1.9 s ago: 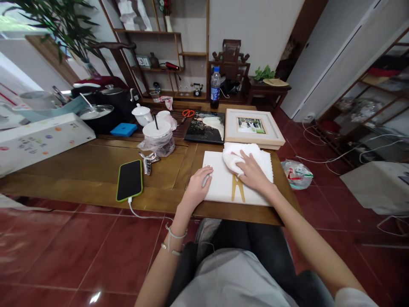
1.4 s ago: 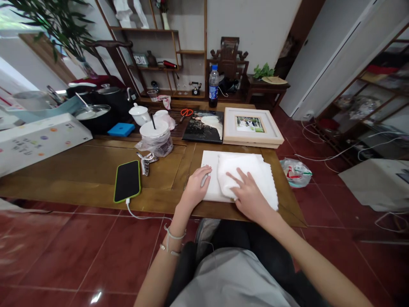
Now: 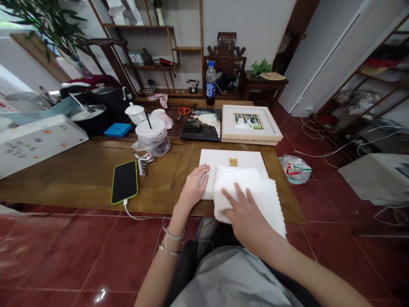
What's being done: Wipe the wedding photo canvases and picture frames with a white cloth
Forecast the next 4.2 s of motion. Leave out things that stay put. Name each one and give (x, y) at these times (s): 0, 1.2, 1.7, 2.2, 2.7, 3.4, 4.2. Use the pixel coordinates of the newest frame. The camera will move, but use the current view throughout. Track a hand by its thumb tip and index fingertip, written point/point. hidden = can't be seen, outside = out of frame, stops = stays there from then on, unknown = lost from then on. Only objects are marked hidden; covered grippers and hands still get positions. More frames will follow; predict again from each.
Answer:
white cloth: (249, 196) (241, 183) (243, 171) (226, 172) (242, 195) (221, 152) (272, 181)
left hand: (208, 175)/(213, 170) (208, 174)/(213, 170) (208, 175)/(213, 170) (203, 172)/(209, 160) (211, 177)/(214, 170) stops
right hand: (236, 218)/(223, 213) (234, 207)/(223, 207) (244, 190)/(229, 184) (216, 194)/(209, 196) (267, 209)/(261, 211) (221, 164)/(211, 164) (276, 202)/(255, 192)

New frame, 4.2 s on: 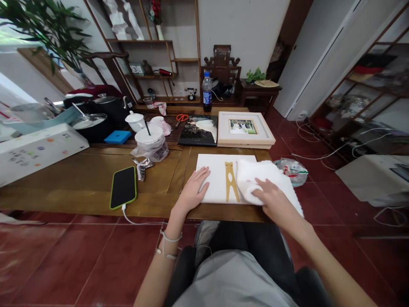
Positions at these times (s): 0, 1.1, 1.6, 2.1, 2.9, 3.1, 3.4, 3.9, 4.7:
white cloth: (265, 183) (250, 186) (258, 221) (250, 151) (234, 177) (225, 171) (234, 197) (258, 180) (254, 178)
left hand: (209, 183)/(213, 172) (208, 183)/(213, 172) (209, 183)/(213, 173) (208, 183)/(213, 172) (203, 179)/(207, 172) (197, 177)/(201, 170) (194, 175)/(196, 167) (197, 175)/(197, 170) (186, 168)/(182, 168)
right hand: (270, 203)/(249, 194) (249, 210)/(231, 205) (296, 235)/(276, 233) (251, 174)/(239, 174) (233, 198)/(218, 194) (217, 190)/(207, 186) (252, 219)/(233, 223) (257, 205)/(240, 203) (247, 201)/(243, 209)

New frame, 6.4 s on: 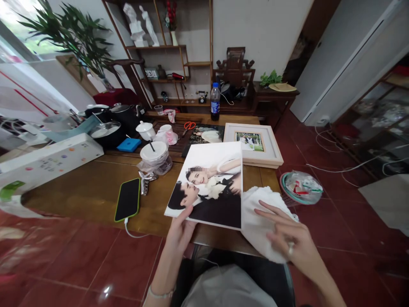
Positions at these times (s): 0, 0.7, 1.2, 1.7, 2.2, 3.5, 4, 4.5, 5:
white cloth: (263, 220) (276, 221) stops
white wedding photo canvas: (210, 182) (221, 161) (264, 167) (269, 169) (275, 167) (195, 142) (199, 143) (203, 143) (204, 145)
dark wedding photo canvas: (204, 136) (204, 136) (203, 142) (200, 144) (199, 160) (185, 221) (186, 215) stops
left hand: (193, 204)/(191, 190) (207, 189)/(204, 170) (202, 153)/(200, 156) (195, 153)/(194, 152) (190, 179)/(190, 174) (183, 256)/(175, 244) (182, 249)/(175, 238) (182, 247)/(174, 238) (176, 245)/(172, 237)
right hand: (261, 238)/(274, 251) (231, 181)/(234, 172) (275, 192)/(281, 180) (280, 196)/(285, 184) (290, 200)/(298, 185) (203, 145)/(199, 146) unknown

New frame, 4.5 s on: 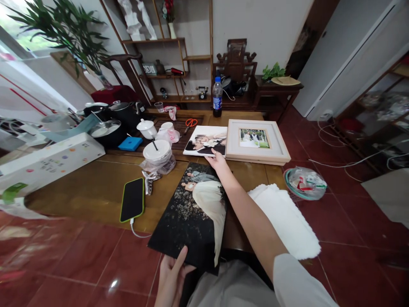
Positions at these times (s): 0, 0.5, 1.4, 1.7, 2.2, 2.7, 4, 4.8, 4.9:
white cloth: (286, 220) (286, 220) (278, 230) (281, 228) (327, 222) (270, 215) (268, 193) (300, 186) (275, 197)
dark wedding photo canvas: (193, 213) (191, 212) (192, 221) (196, 224) (217, 231) (231, 206) (237, 200) stops
left hand: (189, 247)/(181, 237) (183, 244)/(179, 236) (166, 240)/(163, 227) (166, 238)/(162, 223) (181, 232)/(178, 215) (204, 200)/(200, 193) (207, 201)/(203, 187) (212, 199)/(208, 183) (213, 199)/(212, 184)
right hand: (216, 143)/(213, 143) (213, 143)/(210, 146) (297, 221)/(295, 221) (299, 221)/(304, 220) (349, 217)/(348, 214) (291, 216)/(297, 213) (252, 205)/(253, 208) (302, 216)/(288, 207) (287, 221)/(271, 220)

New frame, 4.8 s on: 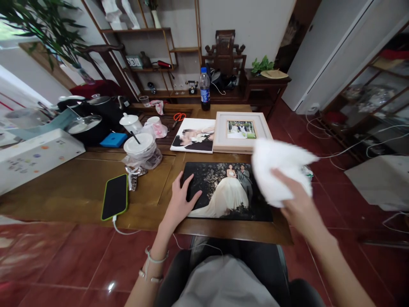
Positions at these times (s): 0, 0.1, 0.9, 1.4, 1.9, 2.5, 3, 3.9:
white cloth: (281, 171) (260, 184) (255, 170) (255, 177) (255, 171) (254, 171) (243, 201) (247, 215)
left hand: (199, 191)/(195, 175) (200, 191)/(199, 176) (200, 186)/(201, 173) (198, 190)/(198, 176) (200, 192)/(198, 177) (192, 186)/(195, 174) stops
right hand: (285, 200)/(271, 193) (272, 207)/(257, 207) (255, 188)/(244, 182) (258, 196)/(244, 190) (254, 187)/(241, 179) (255, 188)/(242, 182) (256, 231)/(246, 235) (261, 249)/(253, 255)

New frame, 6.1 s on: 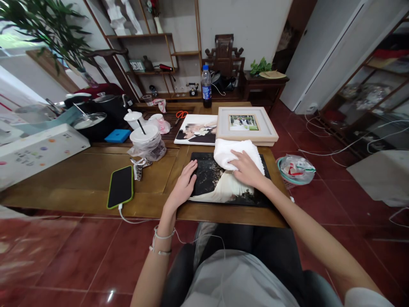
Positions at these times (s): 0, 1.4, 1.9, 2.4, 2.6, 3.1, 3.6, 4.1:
white cloth: (238, 156) (230, 196) (220, 152) (247, 156) (263, 159) (234, 201) (257, 155) (257, 196)
left hand: (196, 174)/(200, 164) (200, 174)/(203, 165) (203, 177)/(207, 168) (203, 176)/(207, 169) (203, 176)/(206, 167) stops
right hand: (237, 172)/(225, 165) (237, 223)/(224, 223) (217, 161)/(209, 160) (253, 171)/(242, 165) (269, 176)/(258, 170) (256, 231)/(237, 233) (262, 173)/(252, 168) (284, 223)/(262, 221)

